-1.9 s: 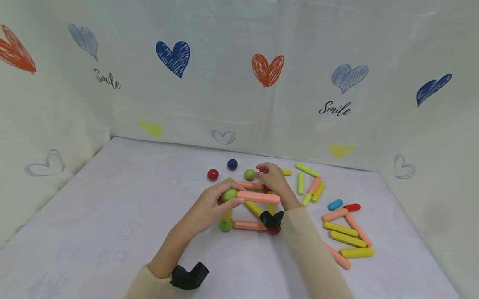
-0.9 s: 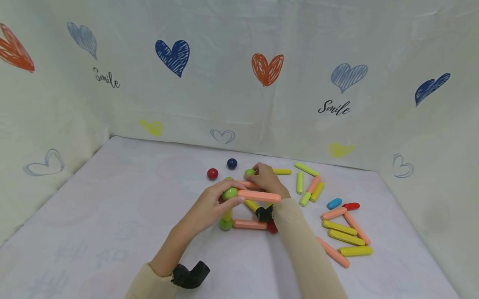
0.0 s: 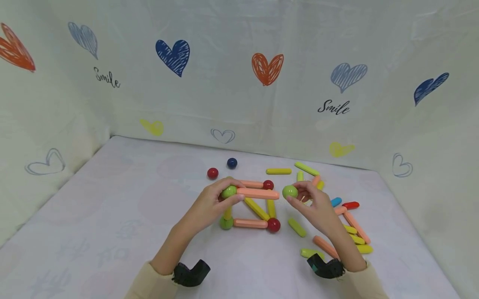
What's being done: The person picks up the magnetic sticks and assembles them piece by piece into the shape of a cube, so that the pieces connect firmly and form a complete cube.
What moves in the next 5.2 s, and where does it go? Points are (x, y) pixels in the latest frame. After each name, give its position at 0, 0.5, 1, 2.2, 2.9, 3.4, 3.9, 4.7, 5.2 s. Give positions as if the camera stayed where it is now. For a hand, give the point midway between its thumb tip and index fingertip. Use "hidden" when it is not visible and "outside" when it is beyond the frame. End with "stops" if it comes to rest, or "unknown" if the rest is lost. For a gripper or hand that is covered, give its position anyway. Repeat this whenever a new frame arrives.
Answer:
long pink magnetic stick: (326, 247) (326, 247) (326, 247) (325, 246) (323, 239) (308, 227) (289, 215) (282, 211) (281, 212)
right hand: (288, 193) (287, 200) (288, 200) (328, 250) (323, 245) (305, 230) (285, 218) (277, 217) (282, 216)

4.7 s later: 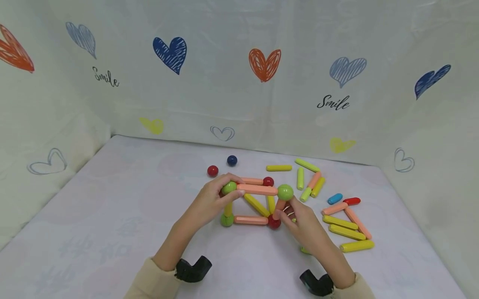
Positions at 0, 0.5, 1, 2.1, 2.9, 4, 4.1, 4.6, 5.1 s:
green magnetic ball: (285, 193) (286, 193) (287, 193) (286, 194) (316, 199) (314, 197) (313, 196) (311, 194) (313, 190)
long pink magnetic stick: (280, 208) (280, 209) (279, 209) (279, 210) (298, 210) (296, 206) (296, 206) (291, 205) (300, 209)
short lime magnetic stick: (305, 250) (305, 250) (305, 250) (308, 245) (252, 214) (314, 213) stops
left hand: (242, 190) (243, 191) (243, 191) (243, 192) (238, 204) (262, 186) (261, 183) (246, 183) (235, 197)
right hand: (276, 214) (282, 213) (305, 238) (310, 254) (255, 222) (316, 200) (315, 197) (309, 193) (311, 188)

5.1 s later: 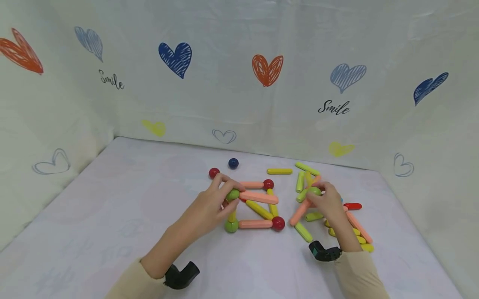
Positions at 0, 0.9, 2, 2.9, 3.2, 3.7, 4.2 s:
green magnetic ball: (314, 193) (300, 193) (289, 194) (289, 194) (289, 192) (289, 193) (282, 196)
long pink magnetic stick: (301, 212) (287, 211) (284, 211) (284, 207) (285, 205) (283, 211) (277, 212)
short lime magnetic stick: (314, 216) (314, 216) (314, 216) (314, 216) (314, 216) (314, 216) (309, 203)
short lime magnetic stick: (304, 232) (304, 232) (302, 230) (249, 210) (251, 211) (249, 210) (240, 208)
long pink magnetic stick: (336, 211) (336, 211) (336, 211) (336, 211) (336, 211) (332, 213) (327, 212)
right hand: (311, 191) (289, 192) (298, 235) (247, 216) (259, 221) (329, 215) (323, 214)

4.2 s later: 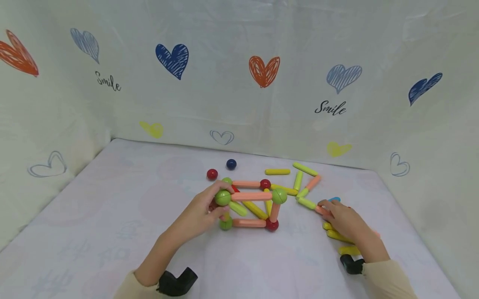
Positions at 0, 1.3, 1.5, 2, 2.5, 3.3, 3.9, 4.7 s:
long pink magnetic stick: (275, 212) (274, 204) (274, 204) (274, 202) (275, 203) (272, 208) (274, 205) (274, 210)
long pink magnetic stick: (324, 212) (250, 213) (250, 213) (252, 211) (252, 214) (258, 239) (252, 218) (251, 217)
right hand: (320, 214) (248, 220) (248, 219) (251, 216) (249, 218) (257, 243) (253, 225) (268, 215)

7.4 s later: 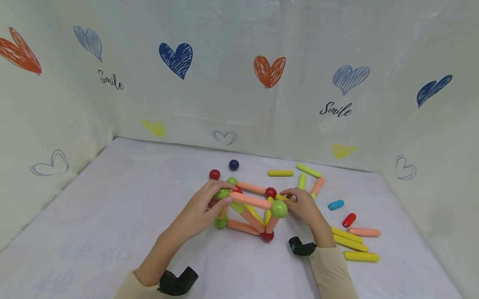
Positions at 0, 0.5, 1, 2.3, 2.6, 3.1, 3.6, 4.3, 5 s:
magnetic stick and ball frame: (249, 211) (244, 208) (239, 209) (243, 211) stops
green magnetic ball: (279, 208) (270, 206) (253, 210) (228, 204) stops
long pink magnetic stick: (272, 224) (263, 224) (248, 228) (225, 220) stops
short lime magnetic stick: (237, 206) (229, 203) (217, 197) hidden hidden hidden hidden hidden hidden
long pink magnetic stick: (253, 221) (244, 220) (231, 217) hidden hidden hidden hidden hidden hidden
long yellow magnetic stick: (283, 199) (285, 201) (299, 199) hidden (301, 203) (259, 204) (259, 206) stops
red magnetic ball: (214, 174) (214, 174) (214, 174) (214, 174) (214, 174) (214, 174) (214, 174) (213, 174) (230, 250)
left hand: (231, 197) (223, 192) (212, 187) (227, 206) (227, 206) (228, 206) (209, 183) (212, 177) (231, 253)
right hand: (281, 199) (281, 202) (264, 211) unknown

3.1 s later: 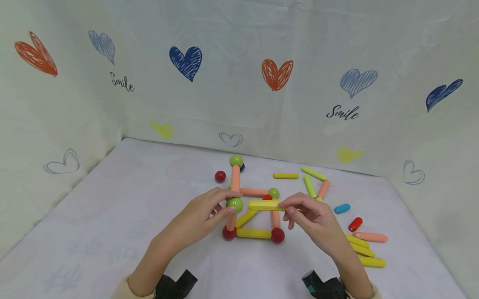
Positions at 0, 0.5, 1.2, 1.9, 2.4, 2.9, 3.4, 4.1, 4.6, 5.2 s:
red magnetic ball: (220, 176) (220, 176) (220, 175) (236, 250) (257, 252) (257, 252) (257, 252) (268, 247) (298, 213) (295, 213)
left hand: (235, 207) (216, 183) (218, 178) (237, 253) (243, 234) (243, 207) stops
right hand: (284, 210) (275, 211) (274, 211) (274, 214) (274, 215) (273, 213) (276, 220) (263, 248) (293, 214) (330, 221)

